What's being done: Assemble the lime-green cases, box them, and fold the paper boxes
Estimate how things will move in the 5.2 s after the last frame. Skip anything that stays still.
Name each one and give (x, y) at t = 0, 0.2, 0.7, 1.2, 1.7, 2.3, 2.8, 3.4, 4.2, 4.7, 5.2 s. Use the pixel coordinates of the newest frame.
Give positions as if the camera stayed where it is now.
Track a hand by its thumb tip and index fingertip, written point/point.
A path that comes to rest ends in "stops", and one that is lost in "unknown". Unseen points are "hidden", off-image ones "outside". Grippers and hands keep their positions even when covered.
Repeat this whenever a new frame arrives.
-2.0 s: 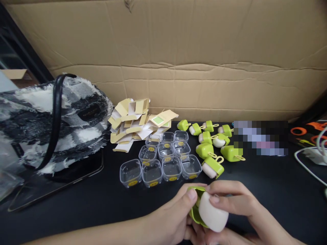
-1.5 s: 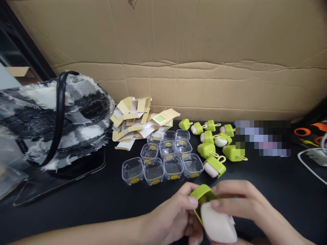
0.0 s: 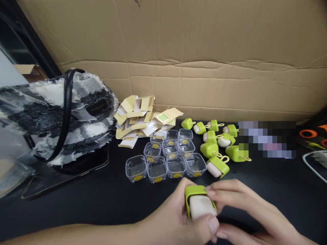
lime-green case shell with loop: (195, 195) (197, 200) (200, 207) (200, 204) (200, 204) (195, 198) (198, 203) (201, 201) (221, 196) (216, 194) (212, 188)
white roller insert: (202, 208) (203, 216) (206, 226) (206, 220) (206, 219) (197, 207) (202, 215) (204, 217) (227, 186) (217, 185) (211, 181)
left hand: (225, 222)/(206, 203) (226, 237)/(207, 190) outside/(208, 207) outside/(212, 207) outside/(211, 208) (216, 192)/(205, 196) (225, 235)/(205, 207) (208, 209)/(205, 196) (203, 214)/(199, 214) unknown
right hand: (218, 225)/(209, 203) (220, 229)/(215, 222) (217, 227)/(214, 236) (220, 225)/(220, 243) (221, 229)/outside (213, 214)/(212, 209) (217, 225)/(219, 226) (210, 228)/(203, 196) (223, 199)/(218, 182) (209, 191)/(204, 177) (205, 188)/(199, 172)

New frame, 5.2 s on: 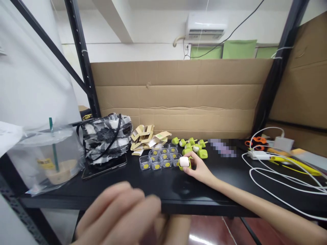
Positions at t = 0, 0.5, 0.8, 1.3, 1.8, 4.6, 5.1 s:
lime-green case shell with loop: (184, 165) (188, 163) (189, 166) (186, 156) (183, 166) (198, 170) (211, 158)
clear tub with yellow sticker: (145, 163) (145, 163) (143, 169) (179, 178) (178, 181) (193, 174) (209, 164)
left hand: (144, 203)/(157, 202) (147, 164)/(147, 156) (146, 173)/(145, 163) (180, 190)/(180, 172) (180, 190)/(181, 174) (160, 161)/(165, 157) (153, 163)/(154, 168)
right hand: (181, 164)/(179, 159) (183, 159)/(181, 154) (184, 160)/(182, 155) (184, 163)/(186, 153) (183, 181)/(181, 161) (198, 181)/(194, 174) (215, 163)/(207, 156)

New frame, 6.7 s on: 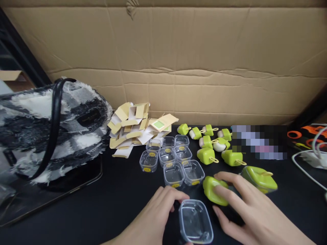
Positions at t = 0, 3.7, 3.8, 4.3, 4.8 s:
clear tub with yellow sticker: (196, 222) hidden (201, 221) (231, 182) (230, 188)
clear tub with yellow sticker: (174, 174) (174, 174) (174, 174) (172, 176) (178, 192)
lime-green case with white insert: (216, 191) hidden (216, 217) (241, 175) (233, 179)
left hand: outside/(189, 205) (187, 237)/(185, 198) (178, 215)/(180, 194) (166, 189)/(172, 190) (169, 206)/(178, 202)

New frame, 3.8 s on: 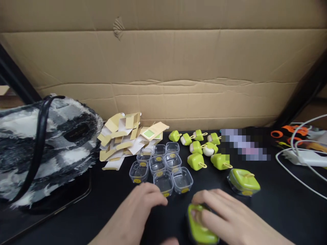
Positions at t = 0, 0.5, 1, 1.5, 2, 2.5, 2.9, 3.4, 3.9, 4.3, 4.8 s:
clear tub with yellow sticker: (190, 231) (219, 188) (218, 193) stops
clear tub with yellow sticker: (163, 183) (163, 186) (169, 203) (175, 215) (179, 227) (177, 235) (174, 236) (172, 236) (173, 241) stops
lime-green case with white insert: (202, 225) (225, 180) (218, 184) stops
lime-green case with white insert: (196, 161) (196, 161) (196, 161) (193, 159) (203, 170) (185, 216) (179, 229) (183, 230) (184, 235) (184, 235) (185, 240)
left hand: (167, 227)/(169, 204) (157, 200)/(162, 201) (160, 218)/(168, 213) (169, 244)/(165, 187) outside/(175, 205) outside/(179, 219) outside/(177, 218) outside/(178, 218) outside/(180, 221) outside/(181, 221) outside/(181, 220)
right hand: (200, 220)/(196, 228) (224, 183)/(219, 178) (203, 168)/(198, 160) (196, 161)/(190, 156) (202, 174)/(198, 156) (186, 235)/(177, 197) outside/(168, 210) outside/(167, 217) outside/(168, 224) outside/(169, 221) outside/(165, 222)

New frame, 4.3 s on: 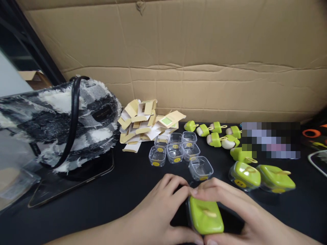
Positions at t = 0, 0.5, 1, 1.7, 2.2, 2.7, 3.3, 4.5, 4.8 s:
clear tub with yellow sticker: (194, 218) (195, 220) (194, 219) (193, 218) (192, 218) (192, 218) (195, 217) (219, 158) (219, 158)
lime-green case with white insert: (206, 215) (207, 219) (205, 216) (205, 216) (204, 215) (203, 214) (207, 215) (221, 149) (221, 149)
left hand: outside/(199, 203) outside/(199, 202) outside/(197, 204) outside/(195, 204) outside/(196, 205) outside/(196, 204) outside/(196, 200) (199, 199)/(200, 164) (195, 192)/(199, 174)
right hand: (205, 241)/(193, 201) (206, 243)/(190, 201) (203, 235)/(187, 198) (204, 232)/(188, 200) (204, 229)/(190, 200) (201, 222)/(194, 201) (208, 237)/(195, 206) (245, 154)/(241, 152) (234, 152)/(238, 151)

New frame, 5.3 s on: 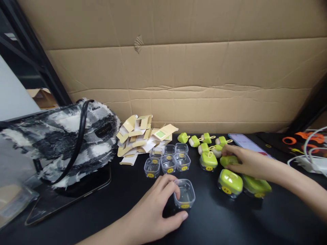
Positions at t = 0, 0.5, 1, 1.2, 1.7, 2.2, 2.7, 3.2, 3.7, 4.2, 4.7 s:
clear tub with yellow sticker: (184, 194) (187, 201) (188, 206) (188, 207) (186, 216) (183, 213) stops
lime-green case with white insert: (229, 161) (230, 158) (208, 176) (198, 190) (195, 204) (193, 209) (191, 208) stops
left hand: (181, 213)/(179, 203) (182, 220)/(181, 186) (184, 236)/(186, 188) (190, 240)/(184, 193) outside/(190, 200) (197, 241)/(188, 201) (197, 237)/(188, 200) (195, 238)/(187, 200) (196, 240)/(188, 200) (195, 236)/(189, 200) (183, 229)/(182, 189)
right hand: (228, 164)/(223, 160) (228, 161)/(220, 152) (208, 182)/(198, 162) (199, 206)/(190, 175) (197, 219)/(190, 193) (191, 228)/(184, 199) (189, 224)/(182, 200) (191, 227)/(181, 207) (191, 223)/(180, 205) (195, 222)/(181, 207) (196, 226)/(181, 205)

